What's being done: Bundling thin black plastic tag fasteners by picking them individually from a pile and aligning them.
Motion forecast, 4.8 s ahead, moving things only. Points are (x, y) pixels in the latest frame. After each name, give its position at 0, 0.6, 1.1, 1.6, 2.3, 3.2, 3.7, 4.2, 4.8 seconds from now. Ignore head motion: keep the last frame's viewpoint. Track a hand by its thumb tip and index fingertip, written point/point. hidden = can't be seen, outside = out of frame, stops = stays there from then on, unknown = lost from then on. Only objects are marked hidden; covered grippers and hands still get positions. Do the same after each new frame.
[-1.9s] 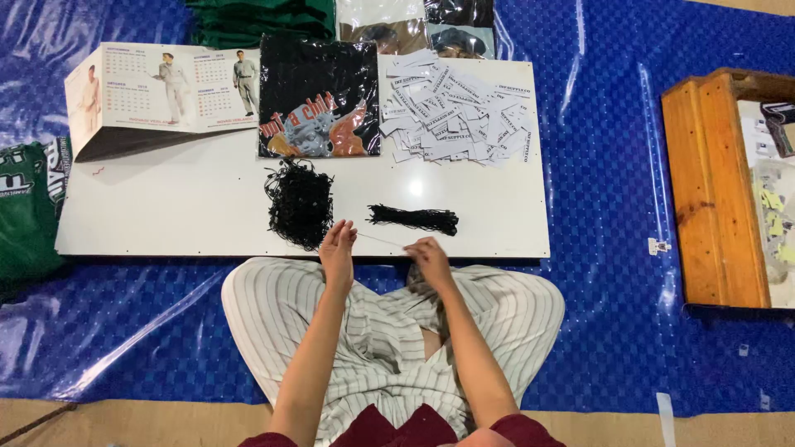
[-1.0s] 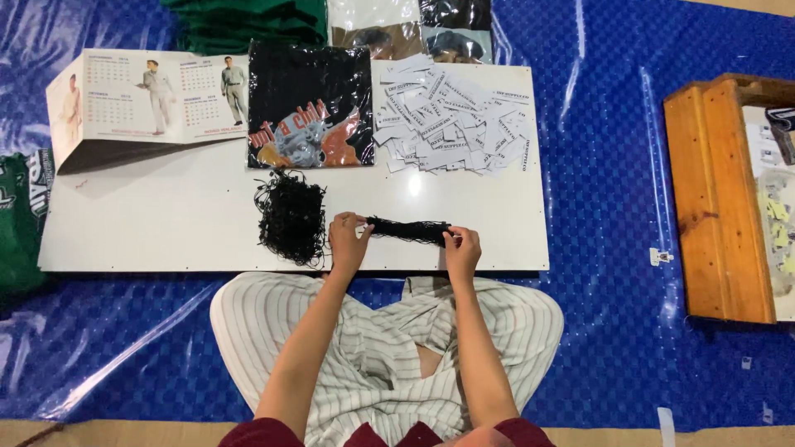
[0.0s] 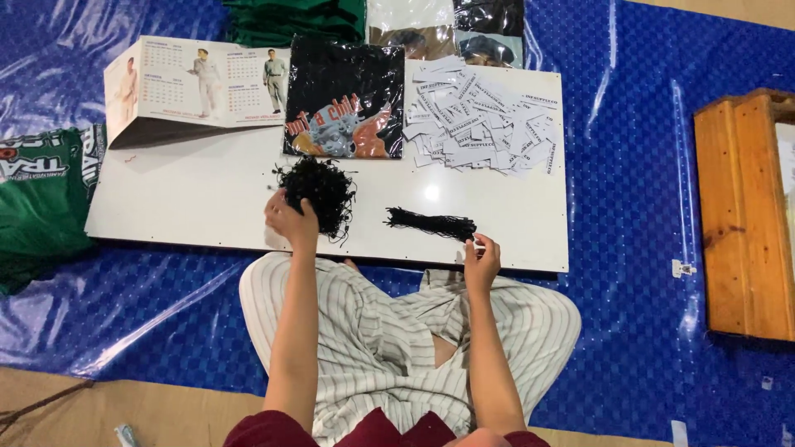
thin black tag fastener: hidden (351, 228) (389, 253) (393, 248) (433, 223) hidden hidden hidden hidden
thin black tag fastener: hidden hidden hidden hidden hidden hidden (340, 211) (404, 242) (433, 231)
left hand: (305, 202)/(283, 191) (364, 238)/(362, 234) (397, 256)/(397, 253) (411, 258)/(411, 252) (396, 220)/(393, 215) (348, 195)/(346, 191) (340, 197)/(337, 200) (416, 260)/(416, 257) (395, 230)/(394, 228)
right hand: (469, 241)/(476, 236) (462, 242)/(467, 236) (429, 252)/(431, 244) (421, 254)/(419, 252) (473, 231)/(476, 231) (475, 241)/(479, 234) (474, 241)/(479, 234) (417, 256)/(418, 249) (474, 238)/(474, 237)

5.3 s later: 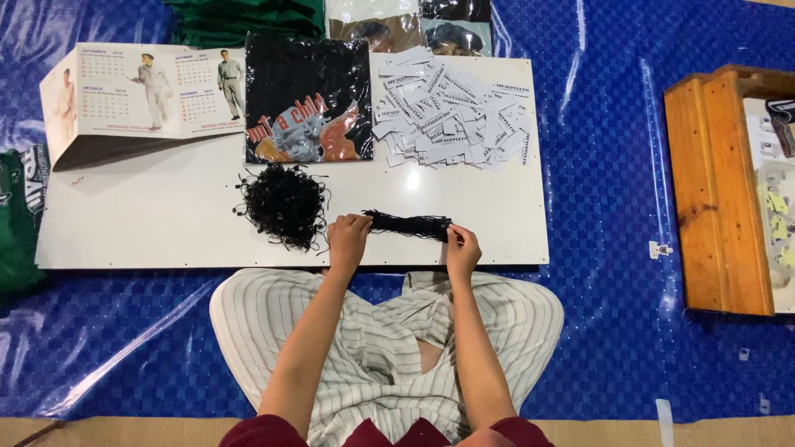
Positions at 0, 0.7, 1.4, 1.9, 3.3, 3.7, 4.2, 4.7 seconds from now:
thin black tag fastener: hidden hidden (322, 232) (352, 256) (409, 223) hidden hidden hidden
left hand: (371, 222)/(370, 220) (311, 233)/(309, 227) (335, 226)/(330, 225) (384, 274)/(383, 272) (372, 223)/(370, 220) (314, 229)/(315, 225) (316, 238)/(313, 238) (317, 241)/(318, 235)
right hand: (451, 228)/(452, 225) (456, 233)/(459, 227) (455, 243)/(458, 235) (385, 269)/(384, 263) (451, 226)/(451, 224) (461, 234)/(462, 228) (455, 239)/(454, 233) (453, 240)/(452, 233)

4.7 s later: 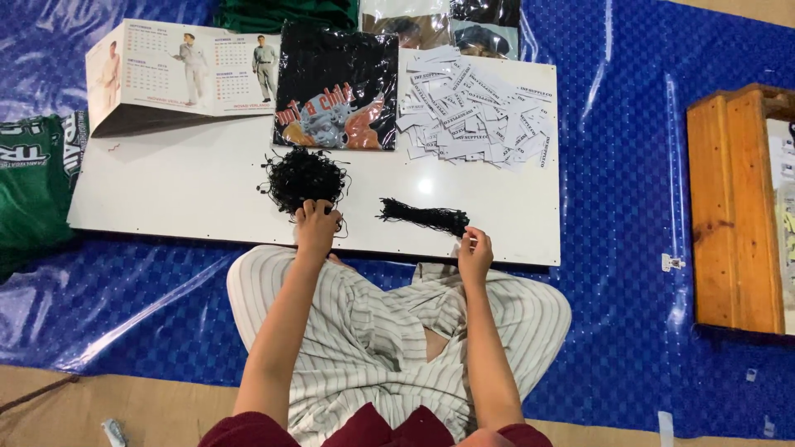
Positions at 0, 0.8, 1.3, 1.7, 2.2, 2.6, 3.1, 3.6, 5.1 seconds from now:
thin black tag fastener: hidden (354, 223) (377, 237) (406, 235) (413, 246) (416, 246) (421, 238) (424, 217) hidden
left hand: (334, 227)/(336, 221) (368, 228)/(364, 225) (375, 238)/(374, 235) (369, 232)/(366, 230) (349, 223)/(347, 219) (380, 231)/(375, 222) (386, 229)/(383, 223) (386, 212)/(380, 209) (393, 241)/(387, 238)
right hand: (467, 235)/(467, 229) (420, 241)/(419, 231) (390, 233)/(388, 232) (447, 237)/(445, 235) (444, 244)/(444, 242) (449, 244)/(448, 243) (463, 236)/(463, 233) (466, 222)/(467, 219) (396, 245)/(397, 237)

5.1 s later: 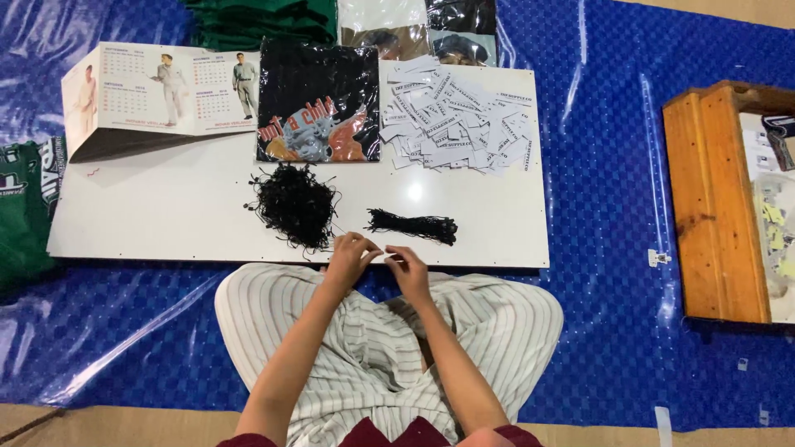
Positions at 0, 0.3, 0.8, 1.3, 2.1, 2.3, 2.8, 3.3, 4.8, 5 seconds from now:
thin black tag fastener: (360, 245) (355, 238) (374, 241) (380, 236) (416, 225) (416, 226) hidden hidden hidden hidden
thin black tag fastener: hidden hidden hidden hidden hidden hidden hidden (330, 214) (371, 241) (371, 240)
left hand: (382, 252)/(377, 249) (379, 252)/(378, 249) (339, 234)/(346, 229) (340, 224)/(338, 222) (377, 223)/(373, 221) (378, 223)/(374, 220) (329, 200)/(328, 199) (336, 203)/(335, 199) (331, 224)/(333, 224) (324, 219)/(330, 212)
right hand: (385, 256)/(386, 247) (382, 249)/(381, 243) (401, 248)/(400, 245) (419, 247)/(420, 243) (457, 232)/(461, 227) (458, 231)/(460, 228) (465, 237)/(468, 234) (468, 239)/(471, 233) (406, 250)/(404, 253) (406, 250)/(404, 253)

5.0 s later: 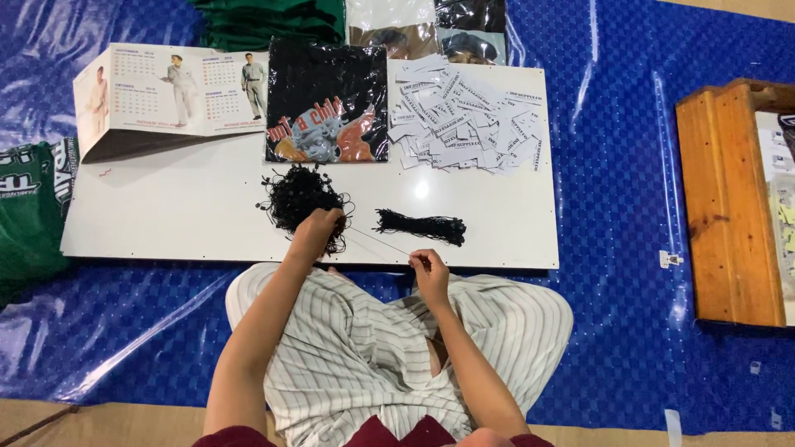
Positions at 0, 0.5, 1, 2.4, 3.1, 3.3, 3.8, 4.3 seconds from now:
thin black tag fastener: (379, 242) (374, 242) (372, 246) (343, 229) (344, 225) (350, 229) (359, 244) (389, 240)
left hand: (331, 222)/(337, 215) (311, 208)/(312, 204) (274, 197)/(285, 207) (306, 207)/(298, 195) (344, 227)/(341, 222) (360, 232)/(360, 228) (392, 263)/(391, 259) (352, 231)/(349, 228)
right hand: (414, 253)/(411, 256) (407, 259)/(405, 261) (403, 261)/(401, 262) (406, 264)/(401, 257) (406, 264)/(400, 257) (403, 264)/(399, 256) (398, 263)/(396, 261) (434, 252)/(432, 253)

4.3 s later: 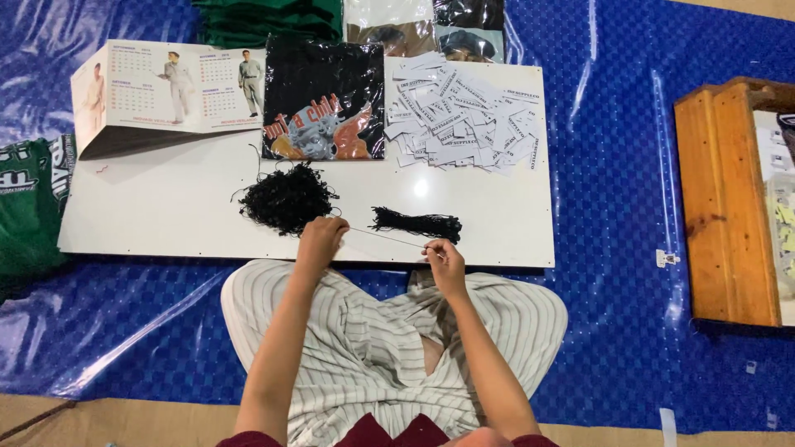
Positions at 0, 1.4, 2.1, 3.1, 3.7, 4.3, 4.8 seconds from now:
thin black tag fastener: (386, 237) (403, 258) (410, 234) (419, 224) hidden hidden hidden
left hand: (349, 228)/(346, 225) (394, 261)/(396, 260) (367, 230)/(367, 230) (380, 222)/(377, 220) (367, 213)/(363, 208) (335, 207)/(330, 205) (326, 205)/(324, 206)
right hand: (430, 250)/(429, 251) (412, 260)/(412, 260) (452, 242)/(451, 241) (457, 231)/(457, 232) (461, 229)/(462, 233) (466, 232)/(466, 235) (467, 231)/(468, 236)

